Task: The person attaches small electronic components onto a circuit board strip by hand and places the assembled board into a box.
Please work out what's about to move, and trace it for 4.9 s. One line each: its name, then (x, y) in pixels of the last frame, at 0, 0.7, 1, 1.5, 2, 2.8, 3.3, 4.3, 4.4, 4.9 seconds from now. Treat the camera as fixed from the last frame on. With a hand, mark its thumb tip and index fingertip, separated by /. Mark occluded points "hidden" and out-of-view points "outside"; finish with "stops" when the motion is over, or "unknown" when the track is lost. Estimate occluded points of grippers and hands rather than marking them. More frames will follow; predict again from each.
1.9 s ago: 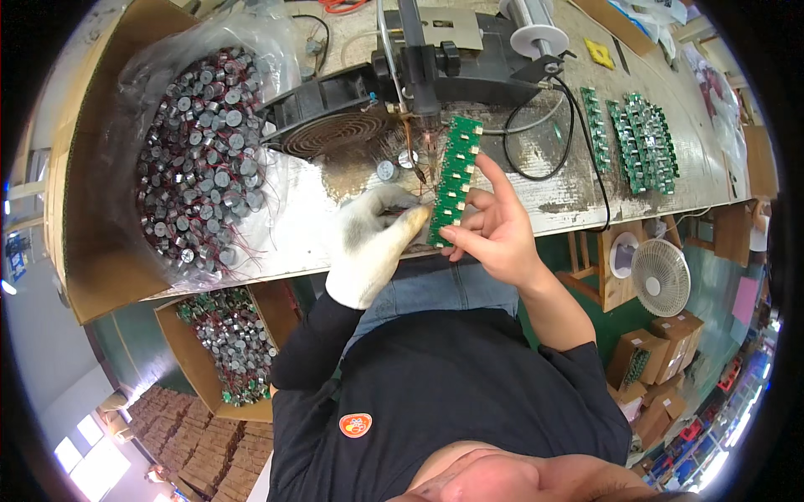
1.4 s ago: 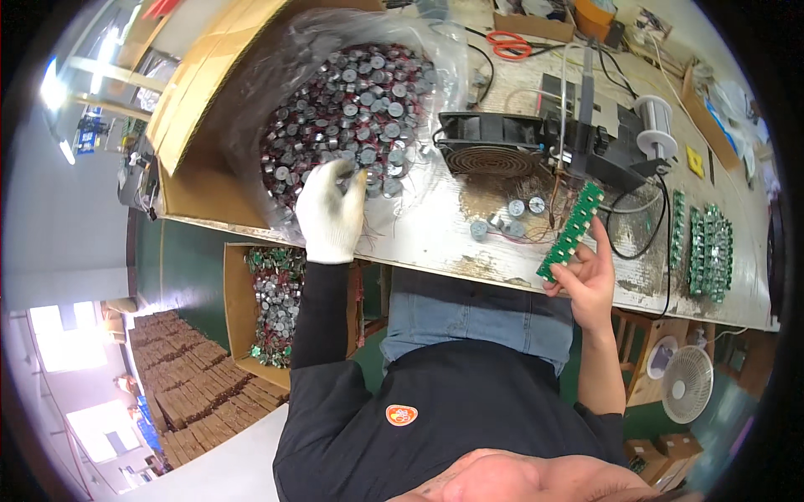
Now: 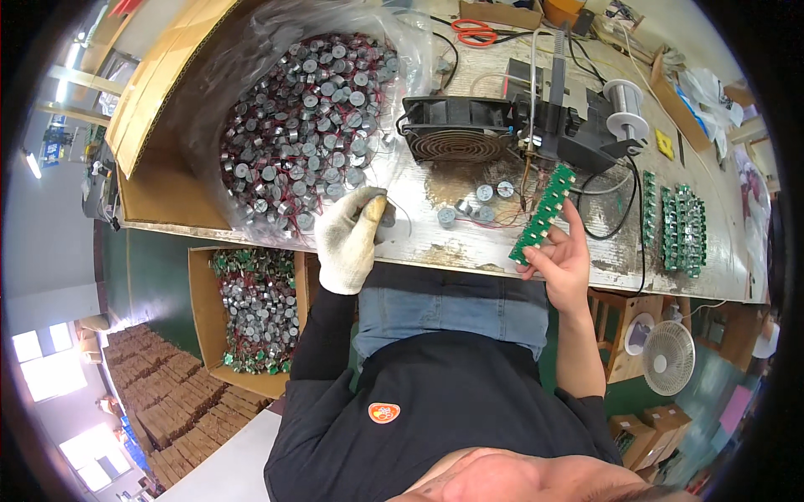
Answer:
small round wired component: (387, 216) (422, 211) hidden hidden hidden hidden hidden hidden hidden hidden
left hand: (379, 201)/(384, 195) (417, 198)/(416, 187) (417, 189)/(417, 173) (439, 219)/(443, 206) (482, 233)/(482, 231) (497, 229)/(498, 229) (501, 225)/(505, 223) (504, 232)/(503, 233) stops

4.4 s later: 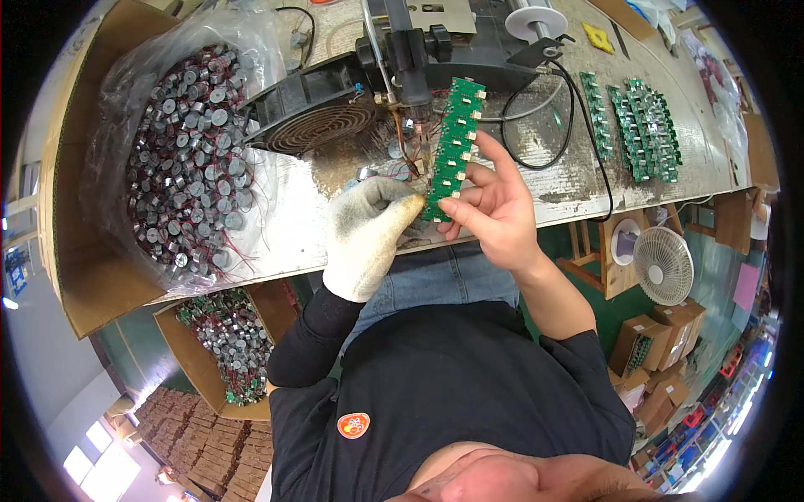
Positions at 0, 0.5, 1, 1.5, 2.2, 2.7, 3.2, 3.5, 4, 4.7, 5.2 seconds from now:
green circuit board strip: (454, 151) (463, 149) (472, 147) (468, 143) (472, 145) (470, 146) (460, 144) (461, 141) (464, 130) (464, 134) (462, 136)
small round wired component: hidden hidden hidden hidden (194, 228) (294, 226) hidden hidden hidden hidden hidden
left hand: (414, 199)/(415, 199) (414, 202)/(417, 199) (234, 249)/(224, 243) (211, 222)/(208, 202) (175, 217)/(181, 203) (279, 202)/(284, 189) (389, 208)/(390, 200) (412, 205)/(413, 199) (413, 192)/(415, 187) stops

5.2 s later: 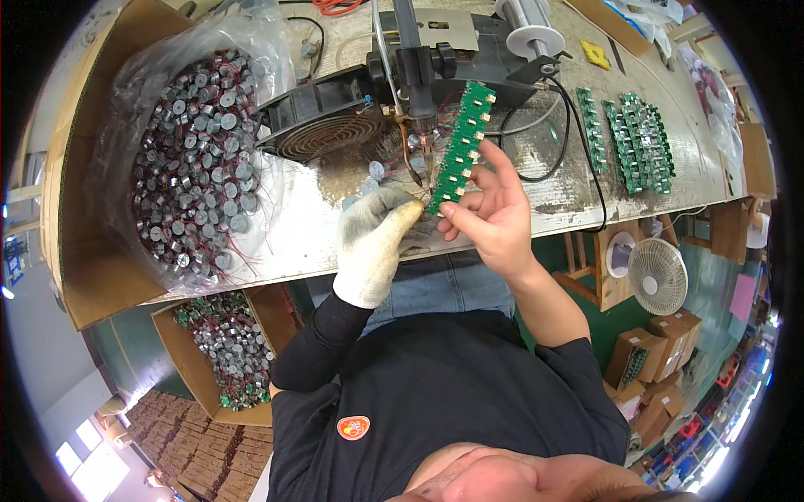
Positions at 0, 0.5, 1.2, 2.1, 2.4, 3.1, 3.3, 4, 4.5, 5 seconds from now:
green circuit board strip: (462, 149) (461, 147) (461, 147) (483, 142) (483, 141) (478, 142) (481, 143) (470, 149) (467, 142) (496, 164)
small round wired component: hidden hidden hidden hidden hidden (222, 269) (244, 257) (335, 213) (359, 198) (382, 204)
left hand: (410, 206)/(416, 202) (417, 208)/(419, 209) (417, 207)/(421, 209) (233, 265)/(232, 249) (243, 274)/(247, 261) (190, 238)/(191, 227) (269, 225)/(268, 215) (399, 221)/(402, 217) (417, 210)/(419, 209) (282, 216)/(284, 209)
right hand: (450, 208)/(476, 140) (452, 209)/(474, 138) (451, 208)/(474, 138) (469, 193)/(493, 137) (471, 191)/(494, 135) (466, 193)/(490, 136) (467, 197)/(492, 138) (459, 208)/(484, 139) (456, 202)/(483, 133) (489, 220)/(510, 153)

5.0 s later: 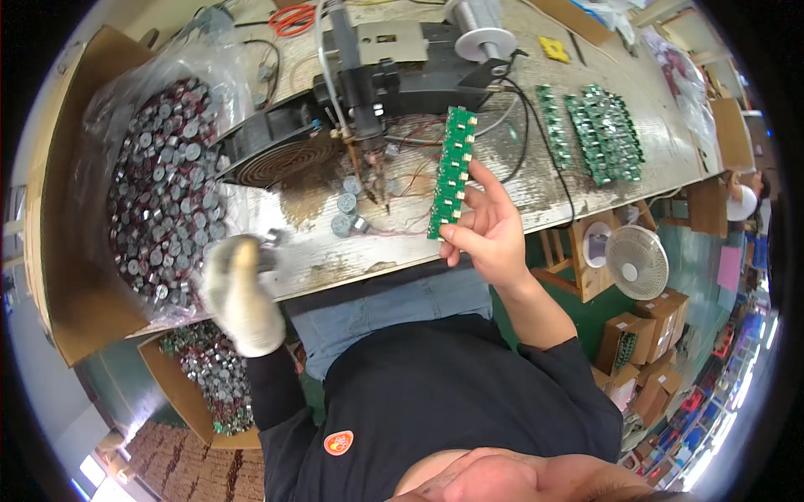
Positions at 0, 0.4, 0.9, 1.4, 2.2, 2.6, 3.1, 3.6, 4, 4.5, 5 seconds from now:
green circuit board strip: (452, 173) (521, 218) (427, 329) (222, 295) (223, 232) (213, 236) (219, 232) (218, 229) (233, 233) (227, 237) (220, 250)
left hand: (246, 246)/(248, 238) (397, 317)/(374, 279) (447, 336)/(447, 319) (246, 296)/(236, 268) (230, 245)/(240, 219) (225, 237)/(232, 211) (228, 242)/(233, 217) (230, 241)/(228, 216) (224, 252)/(229, 225) (233, 251)/(231, 227) (242, 263)/(243, 207)
right hand: (450, 230)/(466, 160) (514, 279)/(540, 201) (522, 293)/(511, 267) (268, 251)/(269, 254) (255, 207)/(250, 215) (263, 186)/(251, 205) (249, 203)/(244, 203) (251, 204)/(247, 199) (256, 215)/(262, 188) (249, 222)/(260, 192) (244, 318)/(229, 228)

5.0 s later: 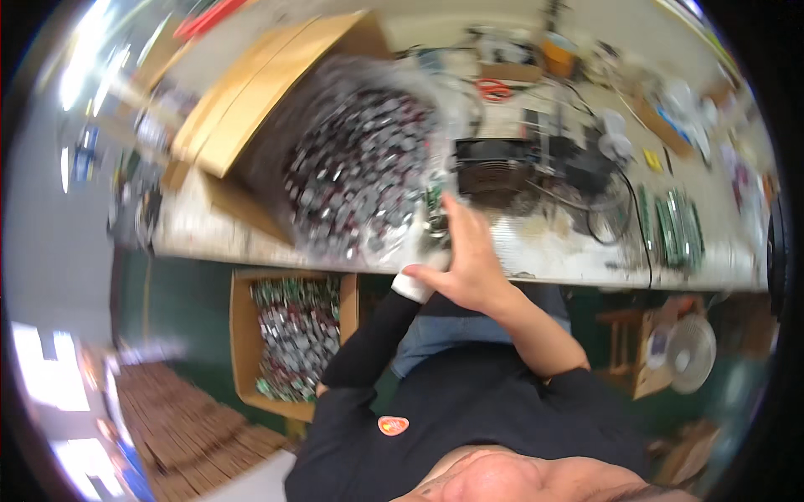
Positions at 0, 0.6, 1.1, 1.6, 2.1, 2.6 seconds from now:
green circuit board strip: (433, 207) (268, 301) (296, 281) (302, 288) (302, 293) (307, 304)
left hand: (455, 220)/(450, 194) (282, 292)/(283, 292) (314, 304)/(289, 286) (314, 298)/(287, 281) (315, 299)/(283, 281) (317, 308)/(283, 293)
right hand: (422, 264)/(456, 194) (523, 320)/(468, 239) (661, 396)/(591, 301) (662, 438)/(632, 366) (681, 455)/(685, 401) (675, 497)/(689, 486)

